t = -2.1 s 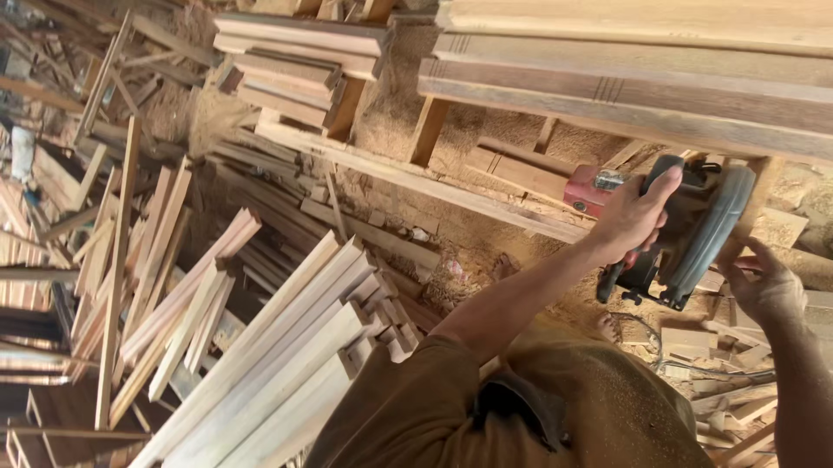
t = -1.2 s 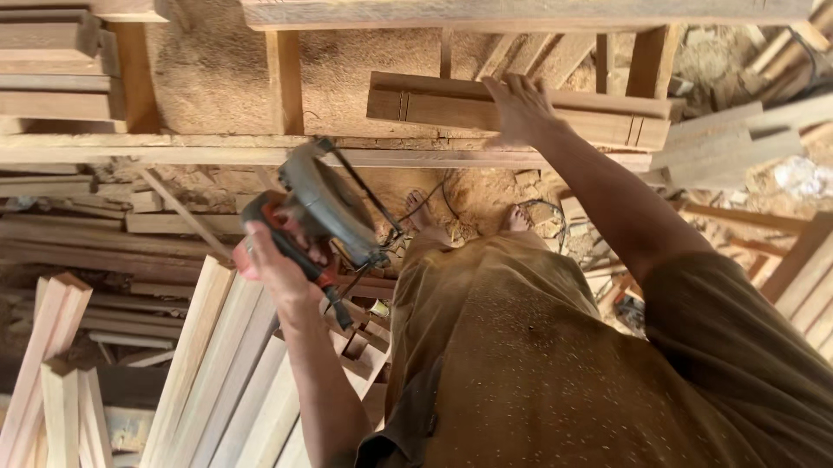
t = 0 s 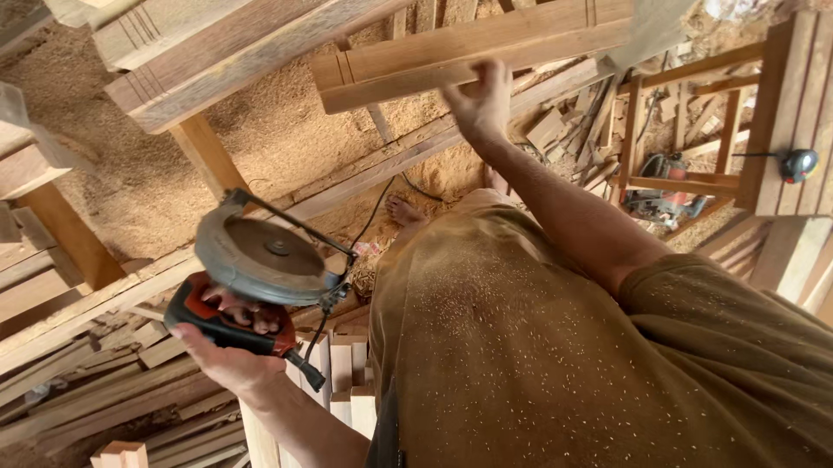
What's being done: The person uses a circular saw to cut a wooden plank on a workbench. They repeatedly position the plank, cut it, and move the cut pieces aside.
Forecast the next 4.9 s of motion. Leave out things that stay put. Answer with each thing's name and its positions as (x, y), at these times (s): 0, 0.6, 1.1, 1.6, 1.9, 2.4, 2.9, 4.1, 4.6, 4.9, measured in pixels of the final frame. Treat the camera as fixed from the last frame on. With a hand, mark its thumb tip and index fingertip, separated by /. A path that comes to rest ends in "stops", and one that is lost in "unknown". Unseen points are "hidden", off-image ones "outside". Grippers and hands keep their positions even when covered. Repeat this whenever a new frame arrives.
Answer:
red and grey circular saw: (254, 279) (311, 236) (344, 198) (334, 190) (333, 189) (336, 186) (334, 184) (325, 173) (312, 146) (336, 198)
short tan grooved plank: (471, 52) (450, 96) (443, 93) (445, 96) (443, 97) (443, 99) (446, 102) (453, 114) (455, 108) (455, 108)
left hand: (180, 320)/(207, 277) (258, 247)/(280, 218) (289, 204)/(323, 213) (274, 202)/(304, 189) (271, 198)/(299, 191) (275, 192)/(305, 189) (274, 190)/(304, 190) (261, 170)/(293, 172) (242, 135)/(276, 147) (274, 203)/(299, 192)
right hand: (438, 81)/(468, 55) (410, 146)/(392, 90) (383, 136)/(383, 96) (376, 139)/(377, 101) (376, 138)/(377, 102) (380, 140)/(378, 105) (381, 144)/(381, 110) (382, 156)/(381, 118) (381, 148)/(381, 113) (379, 150)/(377, 111)

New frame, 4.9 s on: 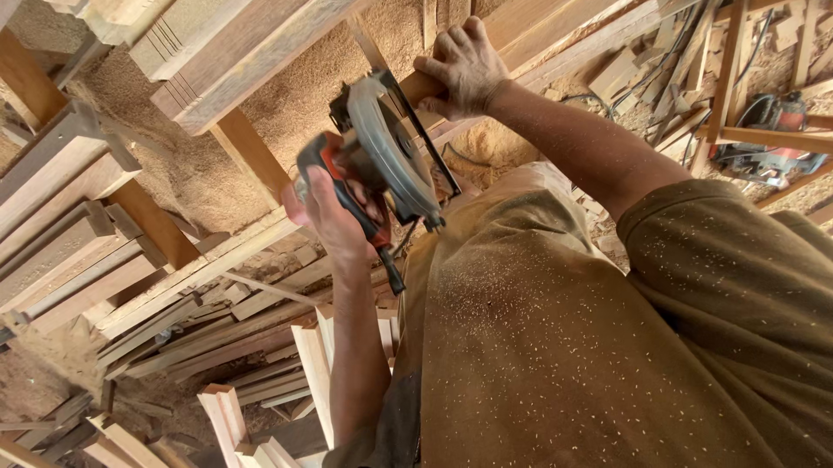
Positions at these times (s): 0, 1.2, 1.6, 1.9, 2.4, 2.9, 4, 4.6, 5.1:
red and grey circular saw: (368, 162) (337, 127) (300, 201) (306, 238) (456, 155) (553, 95) (561, 78) (564, 65) (565, 50)
short tan grooved plank: (505, 45) (537, 19) (526, 12) (514, 27) (448, 78) (424, 95) (420, 100) (421, 94) (424, 93)
left hand: (306, 172)/(333, 160) (266, 127)/(301, 120) (237, 226)/(256, 196) (245, 264)/(269, 239) (400, 171)/(417, 139) (510, 85)/(525, 93) (509, 69)/(526, 83) (511, 56)/(525, 74) (510, 41)/(525, 62)
right hand: (422, 106)/(417, 62) (427, 104)/(422, 64) (438, 93)/(426, 31) outside (589, 2)/outside (568, 25)/outside (562, 38)/outside (561, 44)/outside (567, 44)/(559, 3)

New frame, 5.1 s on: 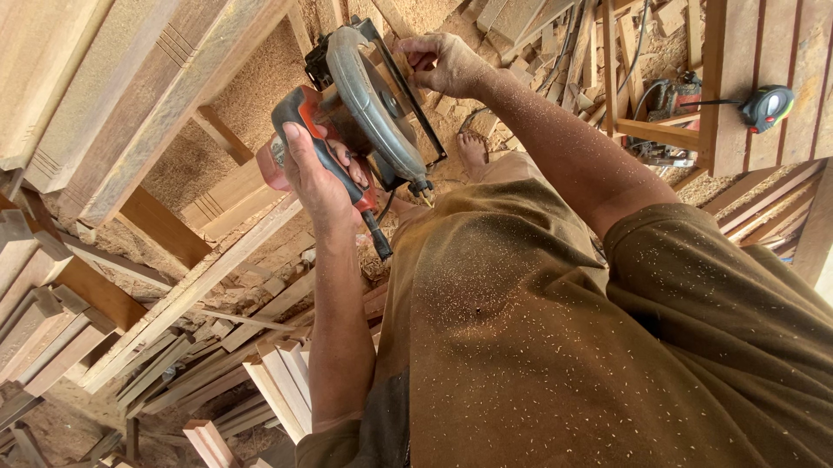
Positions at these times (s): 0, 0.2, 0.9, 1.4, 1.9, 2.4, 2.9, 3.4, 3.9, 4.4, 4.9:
red and grey circular saw: (348, 122) (346, 117) (338, 95) (329, 70) (359, 138) (353, 130) (328, 93) (310, 103) (193, 275) (147, 291) (148, 281)
short tan grooved plank: (293, 149) (292, 148) (294, 147) (295, 145) (294, 144) (293, 149) (287, 152) (281, 152) (327, 117) (351, 101) (385, 94)
left hand: (282, 132)/(320, 135) (279, 125)/(319, 129) (267, 96)/(306, 105) (250, 59)/(291, 77) (294, 144)/(327, 142) (287, 141)/(323, 141) (253, 92)/(294, 102) (239, 112)/(276, 112) (136, 308)/(159, 277) (109, 315)/(139, 293) (111, 311)/(135, 285)
right hand: (415, 82)/(397, 49) (413, 82)/(397, 48) (414, 80)/(398, 44) (418, 76)/(399, 39) (415, 71)/(399, 41) (405, 71)/(398, 44) (405, 74)/(397, 45) (408, 68)/(400, 41) (413, 38)/(400, 21) (435, 11)/outside (478, 13)/outside

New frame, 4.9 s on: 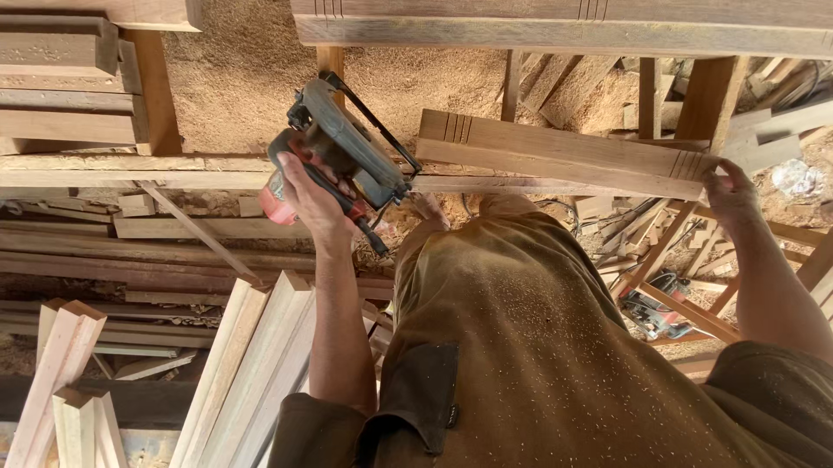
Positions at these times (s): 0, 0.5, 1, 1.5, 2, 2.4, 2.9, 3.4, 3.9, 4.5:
red and grey circular saw: (332, 156) (322, 156) (306, 154) (315, 153) (305, 152) (301, 156) (306, 153) (313, 153) (317, 154) (320, 155)
short tan grooved plank: (562, 153) (554, 151) (561, 150) (579, 138) (608, 94) (588, 69) (608, 1) outside outside outside
long grey-brown grooved plank: (592, 23) (592, 23) (592, 23) (592, 23) (592, 23) (592, 23) (592, 23) (592, 23) (592, 23) (560, 18)
left hand: (279, 158)/(302, 145) (255, 160)/(278, 152) (230, 157)/(244, 142) (233, 151)/(269, 144) (233, 140)/(264, 153) (240, 138)/(276, 152) (243, 143)/(277, 151) (248, 152)/(278, 156) (246, 154)/(282, 156) (251, 158)/(274, 139)
right hand: (703, 175)/(711, 158) (567, 179)/(579, 135) (533, 173)/(535, 138) (550, 160)/(552, 127) (596, 124)/(613, 91) (587, 98)/(606, 60) (597, 39)/outside outside outside (613, 22)/(578, 48)

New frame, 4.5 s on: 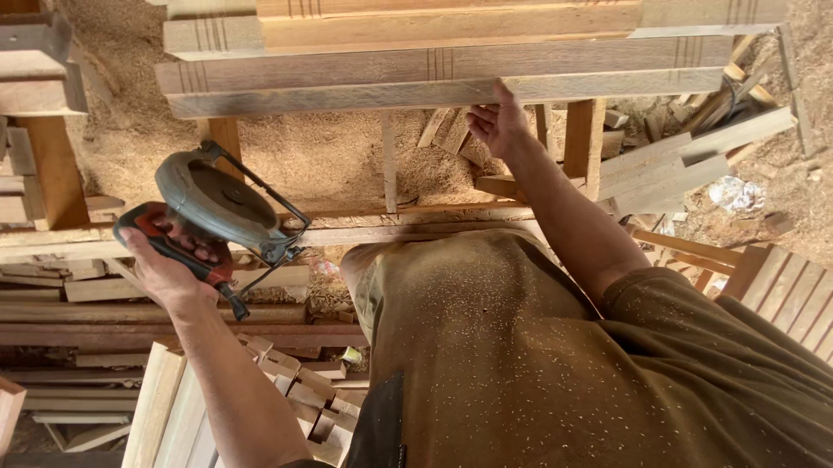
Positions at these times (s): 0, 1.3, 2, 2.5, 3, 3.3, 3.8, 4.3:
long grey-brown grooved plank: (445, 74) (442, 109) (439, 108) (472, 116) outside outside outside outside
left hand: (121, 234)/(159, 210) (124, 243)/(167, 224) (124, 234)/(158, 214) (120, 236)/(152, 216) (124, 241)/(167, 219) (122, 236)/(161, 222) (122, 237)/(142, 219) (115, 231)/(152, 215)
right hand: (496, 74)/(477, 97) (708, 117)/(682, 118) (451, 148)/(441, 89) (497, 149)/(466, 101) (524, 40)/outside (440, 76)/(441, 17) (421, 101)/(398, 58) (339, 187)/(326, 178)

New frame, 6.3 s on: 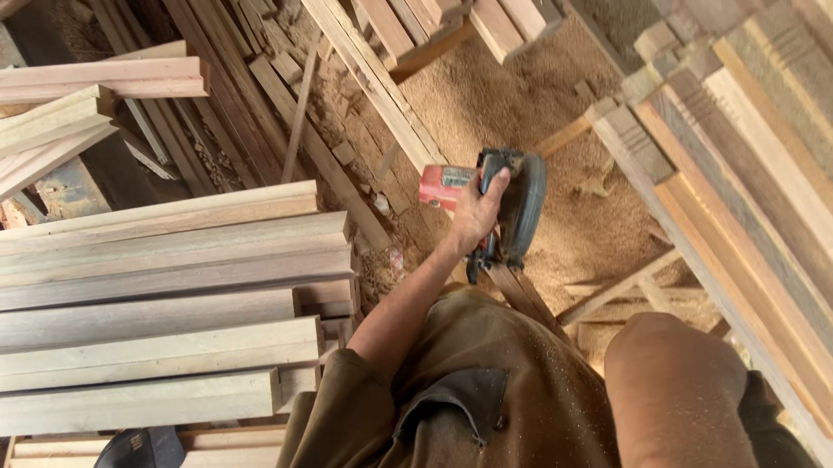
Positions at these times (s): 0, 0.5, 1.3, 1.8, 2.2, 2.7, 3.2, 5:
red and grey circular saw: (495, 202) (495, 203) (495, 204) (496, 214) (494, 192) (496, 198) (512, 213) (582, 388)
short pinkish-brown plank: (434, 9) (434, 9) (434, 9) (434, 9) (434, 9) outside (566, 126) hidden
left hand: (504, 171)/(495, 173) (505, 173)/(496, 177) (505, 172)/(498, 175) (519, 185)/(518, 192) (525, 188)/(502, 167) (530, 201)/(515, 196) (540, 212)/(515, 189) (579, 367)/(566, 369)

